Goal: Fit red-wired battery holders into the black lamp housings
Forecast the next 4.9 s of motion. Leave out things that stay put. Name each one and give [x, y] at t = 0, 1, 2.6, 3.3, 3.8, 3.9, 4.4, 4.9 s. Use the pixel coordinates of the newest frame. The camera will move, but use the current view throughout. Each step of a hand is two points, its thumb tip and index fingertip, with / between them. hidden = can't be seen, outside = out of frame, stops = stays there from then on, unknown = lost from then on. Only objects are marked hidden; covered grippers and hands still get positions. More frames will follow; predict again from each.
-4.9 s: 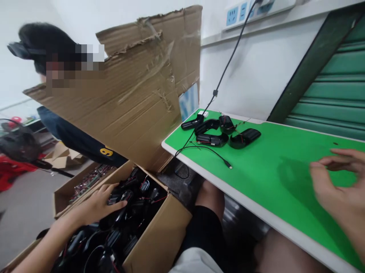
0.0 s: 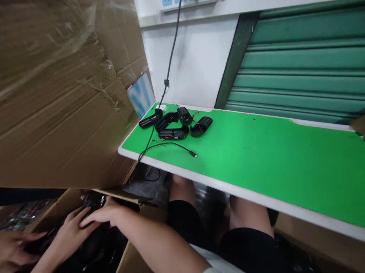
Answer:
bunch of black lamp housings: hidden [64, 237] outside [256, 128] [276, 121] [274, 121] [253, 127] [248, 133]

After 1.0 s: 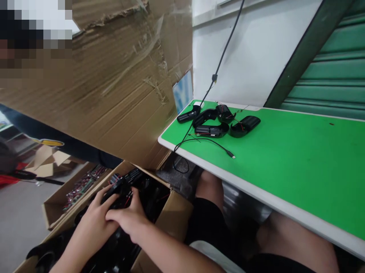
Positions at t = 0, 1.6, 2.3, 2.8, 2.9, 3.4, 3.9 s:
bunch of black lamp housings: [120, 193] [95, 173] [348, 124] outside outside [327, 131] [315, 139]
left hand: [113, 212]/[121, 196] [92, 218]/[104, 180] [357, 136]/[359, 111] outside outside [342, 134]/[360, 119] [352, 140]/[351, 122]
right hand: [103, 216]/[124, 188] [10, 267]/[105, 159] unknown

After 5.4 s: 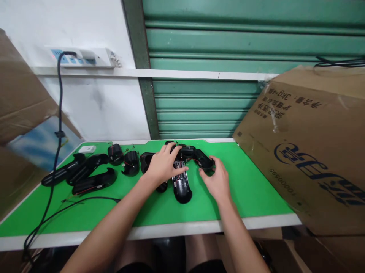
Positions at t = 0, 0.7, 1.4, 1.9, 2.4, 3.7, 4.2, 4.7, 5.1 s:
black lamp housing with red wires: [204, 161] [206, 161] [205, 160] [206, 160] [205, 160] [203, 157] [201, 155] [202, 154] [206, 156]
left hand: [187, 167]/[182, 147] [186, 166]/[180, 148] [185, 166]/[179, 149] [185, 166]/[178, 149] [186, 166]/[179, 149] [186, 166]/[179, 149] [182, 157]/[178, 148] [188, 162]/[185, 152] [186, 156]/[184, 149]
right hand: [201, 168]/[208, 157] [205, 169]/[212, 156] [206, 169]/[211, 155] [208, 169]/[211, 154] [207, 168]/[210, 154] [196, 159]/[195, 160] [196, 158]/[195, 160] [198, 159]/[196, 160] [208, 160]/[203, 150]

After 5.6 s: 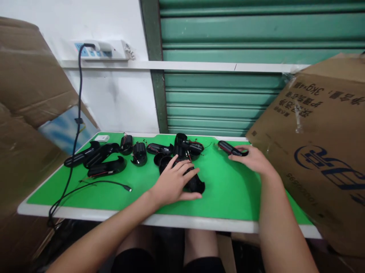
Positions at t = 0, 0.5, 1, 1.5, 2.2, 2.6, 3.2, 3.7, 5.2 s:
black lamp housing with red wires: [232, 149] [214, 146] [186, 137] [178, 136] [181, 157] [187, 167] [186, 165] [188, 167] [182, 146]
black lamp housing with red wires: [193, 180] [194, 172] stops
black lamp housing with red wires: [169, 168] [165, 178] stops
left hand: [202, 197]/[199, 170] [183, 142]/[191, 140] [180, 137]/[182, 134] [182, 141]/[175, 131] [177, 152]/[191, 149] [187, 164]/[197, 160] [187, 162]/[199, 159] [197, 157]/[197, 163] [181, 137]/[189, 135]
right hand: [228, 156]/[232, 150] [211, 153]/[211, 135] [192, 142]/[195, 119] [189, 146]/[191, 137] [196, 141]/[194, 141] [183, 139]/[177, 136] [184, 139]/[178, 133] [182, 142]/[173, 142] [188, 140]/[188, 135]

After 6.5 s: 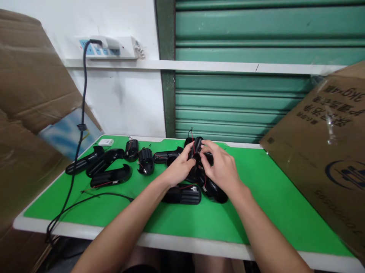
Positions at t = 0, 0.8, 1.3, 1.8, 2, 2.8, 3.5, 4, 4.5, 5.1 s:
black lamp housing with red wires: [195, 156] [192, 151] [197, 153] [205, 154] [206, 155] [208, 155] [202, 162] [205, 159] [256, 168] [265, 170]
left hand: [198, 160]/[200, 141] [197, 160]/[197, 140] [198, 160]/[199, 145] [199, 157]/[202, 148] [198, 157]/[200, 148] [195, 166]/[199, 150] [198, 158]/[201, 149] [206, 159]/[203, 141] [198, 161]/[201, 157] [192, 176]/[197, 166]
right hand: [203, 154]/[200, 142] [199, 156]/[193, 151] [204, 154]/[216, 129] [200, 161]/[201, 138] [199, 161]/[200, 138] [199, 160]/[199, 137] [197, 162]/[199, 139] [204, 152]/[203, 135] [255, 160]/[253, 152] [217, 195]/[227, 195]

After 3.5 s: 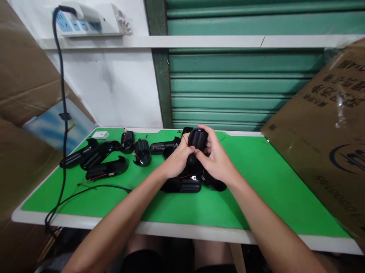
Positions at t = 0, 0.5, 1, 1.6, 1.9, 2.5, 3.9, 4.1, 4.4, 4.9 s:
black lamp housing with red wires: [196, 147] [200, 144] [256, 155] [270, 153] stops
black lamp housing with red wires: [213, 180] [213, 180] [213, 180] [206, 172] [212, 173] [199, 155] [184, 141] [191, 142] [196, 145] [191, 146]
left hand: [195, 147]/[198, 137] [203, 147]/[200, 128] [195, 150]/[198, 145] [189, 165]/[195, 155] [183, 155]/[192, 154] [188, 129]/[202, 148] [195, 140]/[189, 132] [202, 149]/[196, 137] [199, 154]/[201, 136] [196, 151]/[194, 125]
right hand: [194, 150]/[196, 127] [201, 140]/[200, 122] [256, 147]/[253, 139] [214, 183]/[225, 183] [227, 177]/[229, 176] [207, 145]/[204, 143] [200, 149]/[197, 149] [201, 136]/[204, 135] [201, 136]/[204, 135] [200, 145]/[195, 146]

